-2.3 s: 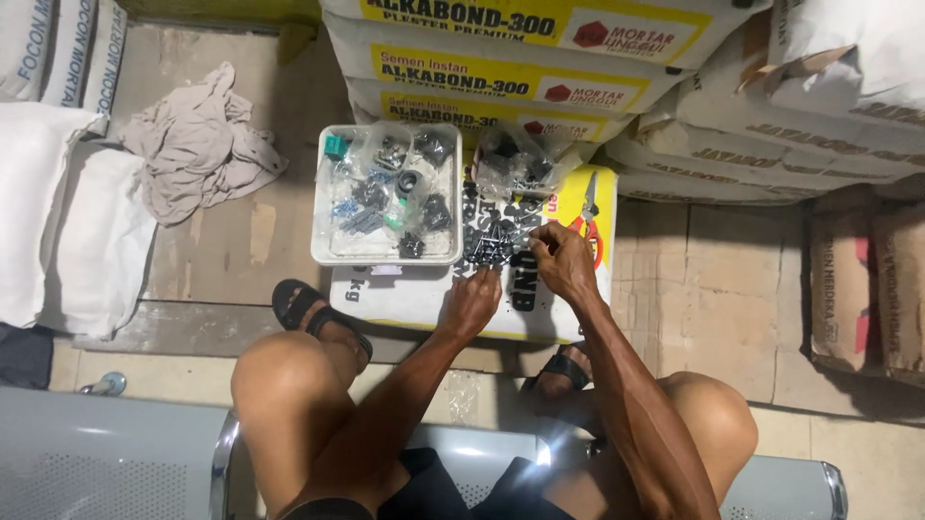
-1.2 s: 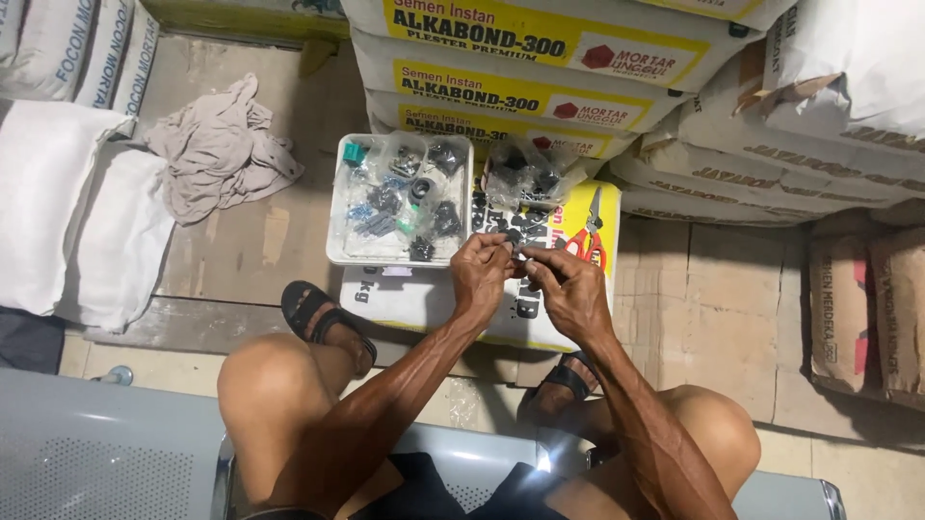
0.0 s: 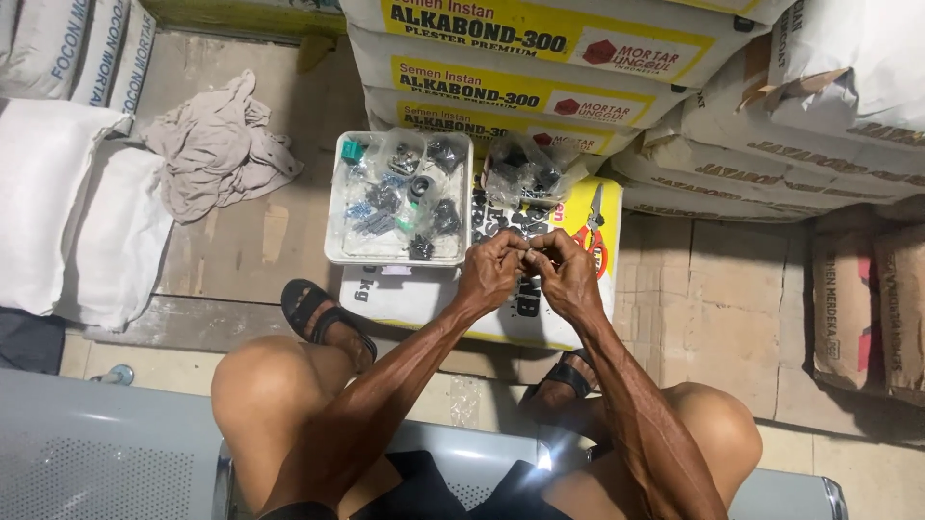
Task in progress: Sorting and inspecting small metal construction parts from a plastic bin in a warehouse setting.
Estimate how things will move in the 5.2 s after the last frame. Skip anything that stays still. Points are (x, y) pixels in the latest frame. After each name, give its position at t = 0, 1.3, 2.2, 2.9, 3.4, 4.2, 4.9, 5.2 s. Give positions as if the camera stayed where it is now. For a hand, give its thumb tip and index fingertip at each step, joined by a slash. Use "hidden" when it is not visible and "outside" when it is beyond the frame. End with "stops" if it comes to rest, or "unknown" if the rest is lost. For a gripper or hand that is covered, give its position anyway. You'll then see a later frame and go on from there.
small metal screw: (523, 250) (546, 236) hidden hidden hidden hidden hidden hidden
small metal screw: hidden hidden (527, 233) (517, 252) (533, 245) hidden hidden hidden
left hand: (513, 251)/(528, 248) (514, 278)/(514, 278) (505, 259)/(505, 253) (508, 244)/(506, 240) (522, 249)/(528, 247) (482, 292)/(479, 286) (490, 284)/(482, 274) (493, 278)/(491, 282)
right hand: (529, 253)/(530, 246) (547, 244)/(543, 241) (530, 236)/(527, 230) (527, 259)/(516, 251) (537, 252)/(536, 235) (538, 253)/(538, 247) (529, 255)/(529, 248) (528, 257)/(530, 249)

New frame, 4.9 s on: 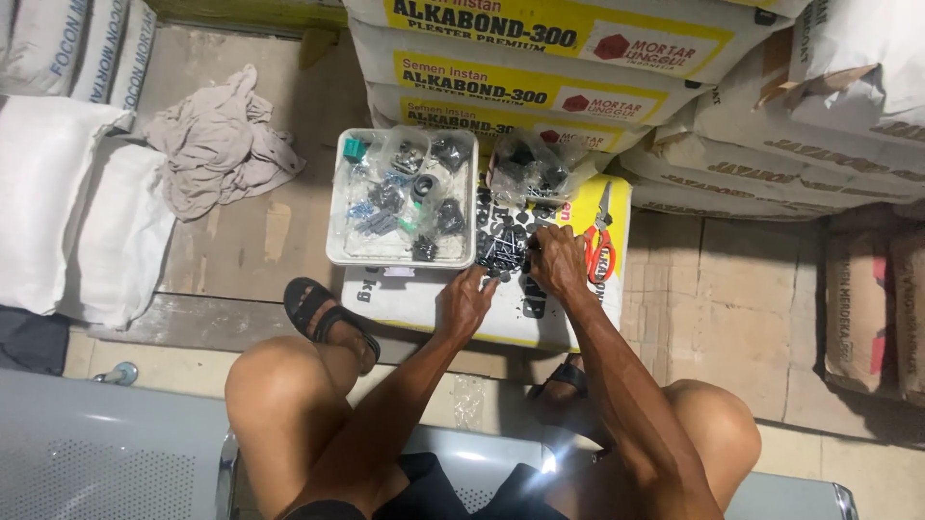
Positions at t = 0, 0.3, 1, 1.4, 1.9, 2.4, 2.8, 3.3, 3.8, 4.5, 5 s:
small metal screw: hidden (532, 241) (548, 226) (529, 260) (524, 257) (527, 256) (548, 253) (559, 227) (561, 216) hidden hidden
left hand: (495, 284)/(487, 274) (498, 279)/(496, 282) (520, 270)/(519, 262) (513, 248)/(508, 242) (514, 248)/(510, 242) (520, 256)/(526, 255) (536, 255)/(550, 252) (510, 298)/(505, 301) (494, 297)/(488, 288) (479, 280)/(479, 279) (481, 292)/(480, 288)
right hand: (535, 255)/(535, 247) (534, 257)/(536, 248) (549, 235)/(547, 227) (529, 271)/(531, 258) (527, 265)/(527, 254) (527, 265)/(531, 253) (539, 266)/(548, 249) (556, 238)/(554, 228) (573, 230)/(561, 226) (552, 245)/(552, 237) (512, 284)/(509, 280)

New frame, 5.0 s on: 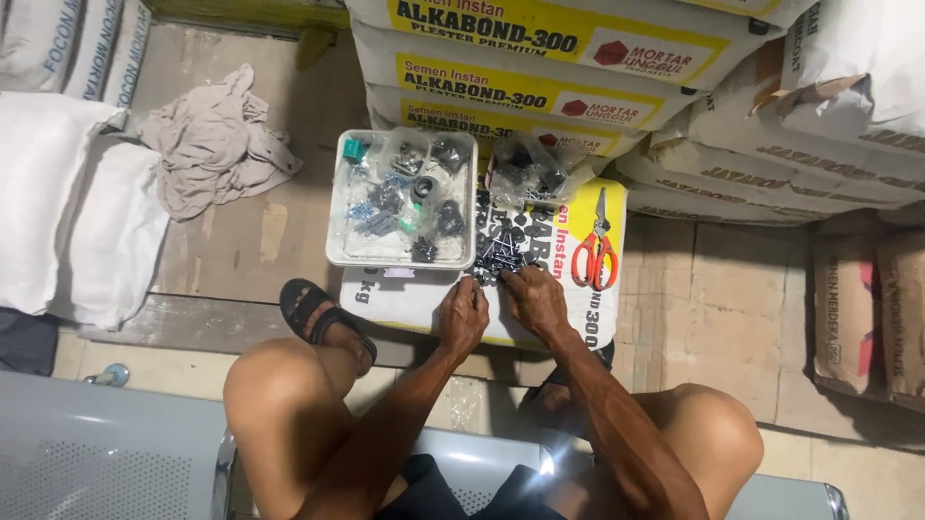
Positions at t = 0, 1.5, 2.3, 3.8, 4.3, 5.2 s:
left hand: (479, 293)/(479, 290) (527, 263)/(523, 255) (534, 266)/(540, 264) (494, 288)/(489, 285) (521, 265)/(531, 258) (535, 243)/(536, 239)
right hand: (511, 286)/(507, 282) (540, 263)/(533, 259) (538, 263)/(542, 249) (534, 275)/(537, 267) (537, 261)/(535, 269) (534, 246)/(534, 252)

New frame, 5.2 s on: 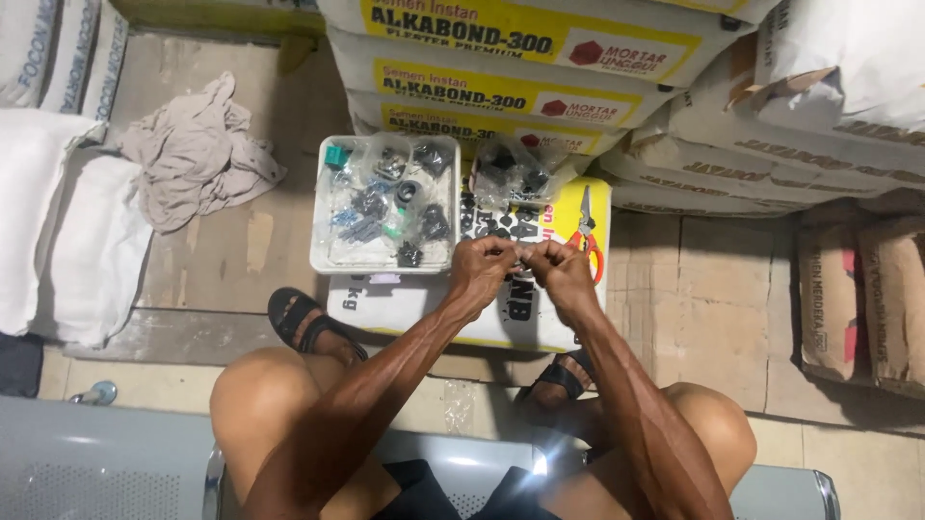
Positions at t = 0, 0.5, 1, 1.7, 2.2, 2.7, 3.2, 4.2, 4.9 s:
left hand: (519, 247)/(521, 243) (508, 246)/(506, 233) (505, 241)/(504, 233) (507, 238)/(522, 236) (519, 255)/(534, 255) (490, 281)/(481, 282) (497, 280)/(485, 285) (500, 286)/(490, 289) (519, 270)/(523, 268)
right hand: (519, 251)/(519, 256) (571, 217)/(560, 223) (529, 260)/(519, 256) (523, 258)/(518, 245) (532, 256)/(539, 258) (517, 280)/(519, 280) (516, 285)/(516, 279) (522, 287)/(522, 273) (534, 260)/(535, 265)

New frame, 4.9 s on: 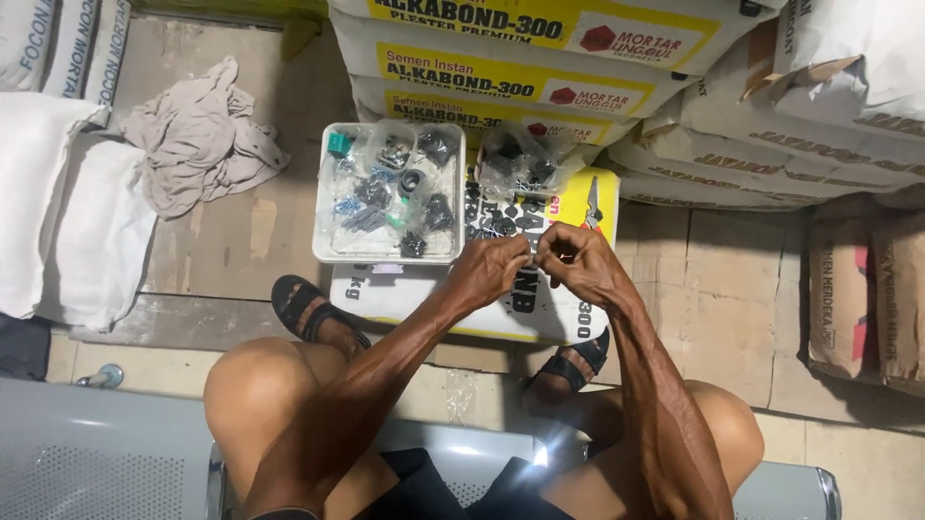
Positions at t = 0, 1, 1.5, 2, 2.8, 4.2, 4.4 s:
left hand: (521, 260)/(525, 258) (532, 253)/(539, 245) (533, 250)/(534, 241) (531, 249)/(534, 246) (507, 267)/(505, 272) stops
right hand: (536, 251)/(536, 255) (548, 241)/(544, 248) (541, 239)/(537, 246) (544, 249)/(545, 243) (554, 259)/(552, 254) (531, 262)/(526, 260) (529, 259)/(526, 257)

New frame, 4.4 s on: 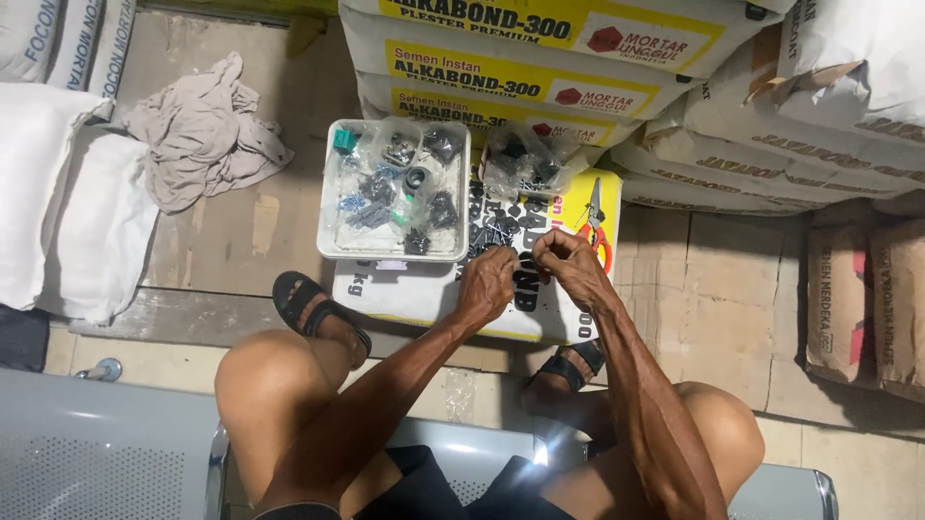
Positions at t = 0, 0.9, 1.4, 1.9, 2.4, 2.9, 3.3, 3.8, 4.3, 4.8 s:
small metal screw: (533, 257) (521, 265) (536, 257) (567, 248) hidden hidden hidden hidden hidden hidden
small metal screw: hidden hidden hidden hidden (507, 240) (520, 247) (525, 249) (533, 257) (557, 256) (550, 258)
left hand: (509, 263)/(514, 267) (510, 269)/(515, 265) (527, 249)/(528, 257) (510, 268)/(511, 275) (495, 275)/(501, 279) (499, 258)/(502, 246) (515, 247)/(517, 244) (527, 254)/(527, 254) (547, 251)/(552, 250) (544, 253)/(549, 252)
right hand: (534, 256)/(531, 255) (531, 273)/(524, 262) (540, 264)/(541, 258) (568, 259)/(568, 253) (512, 246)/(508, 246) (524, 252)/(522, 246) (529, 253)/(525, 243) (535, 267)/(538, 257) (564, 260)/(560, 252) (557, 264)/(554, 258)

